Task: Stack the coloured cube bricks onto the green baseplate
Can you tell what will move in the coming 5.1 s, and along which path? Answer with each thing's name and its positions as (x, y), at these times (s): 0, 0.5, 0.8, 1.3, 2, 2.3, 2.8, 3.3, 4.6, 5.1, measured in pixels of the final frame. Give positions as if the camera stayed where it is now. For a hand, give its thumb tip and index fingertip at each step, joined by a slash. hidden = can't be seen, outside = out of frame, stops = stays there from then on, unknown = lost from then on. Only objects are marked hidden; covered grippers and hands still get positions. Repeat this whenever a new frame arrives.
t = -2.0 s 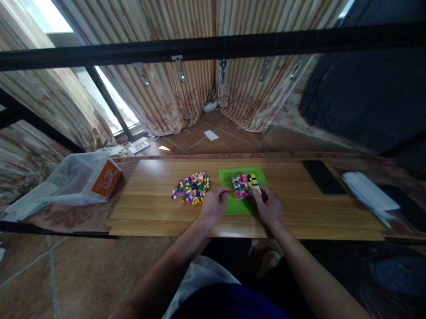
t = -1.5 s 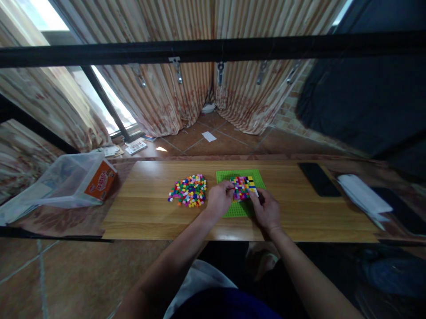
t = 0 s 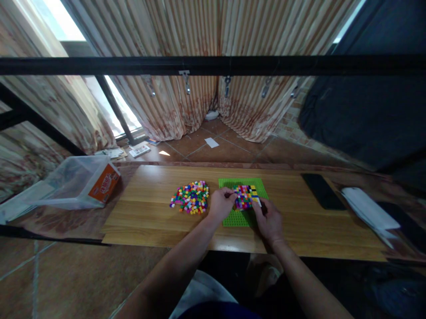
small orange cube brick: hidden hidden hidden hidden hidden (213, 213) (233, 199) (235, 197) (238, 197) hidden
left hand: (235, 195)/(235, 196) (197, 215)/(201, 213) (188, 216)/(192, 213) (192, 218)/(196, 216) (193, 218)/(196, 219) (212, 215)/(216, 215) (232, 202)/(236, 200) (235, 201)/(238, 201) (238, 196)/(237, 199) (199, 215)/(198, 213)

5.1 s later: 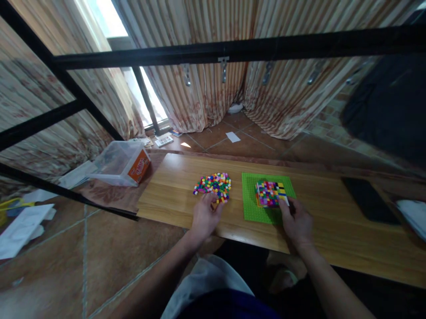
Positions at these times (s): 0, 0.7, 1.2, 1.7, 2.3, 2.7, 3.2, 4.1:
small cube brick: hidden hidden hidden hidden hidden (209, 195) (237, 199) (256, 194)
left hand: (221, 203)/(220, 202) (208, 202)/(212, 203) (207, 201)/(210, 201) (207, 199)/(211, 199) (210, 199)/(214, 198) (210, 197)/(211, 194) (235, 200)/(239, 202) (254, 200)/(259, 196)

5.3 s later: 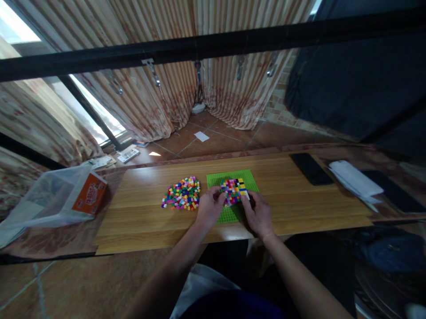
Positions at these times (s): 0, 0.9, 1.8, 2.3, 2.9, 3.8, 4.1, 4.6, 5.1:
small cube brick: hidden hidden hidden hidden hidden (180, 193) (213, 202) (224, 198) (224, 195)
left hand: (225, 194)/(225, 189) (178, 205)/(181, 198) (168, 216)/(174, 207) (171, 207)/(174, 206) (172, 206)/(180, 202) (179, 199)/(182, 196) (211, 206)/(217, 207) (221, 201)/(227, 199) (225, 201)/(226, 193)

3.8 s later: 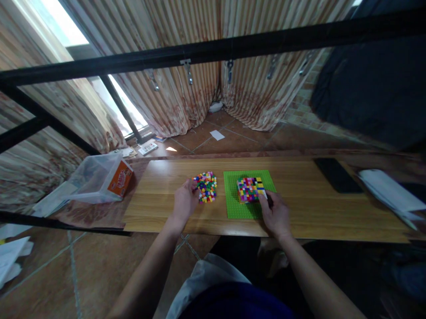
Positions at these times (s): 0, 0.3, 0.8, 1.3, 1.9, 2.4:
small cube brick: (198, 185) (230, 196) (241, 193) (241, 191) (243, 193) hidden
left hand: (197, 191)/(199, 188) (227, 199)/(233, 201) (237, 197)/(244, 195) (241, 196)/(243, 189) (249, 196)/(241, 191) (221, 204)/(218, 199)

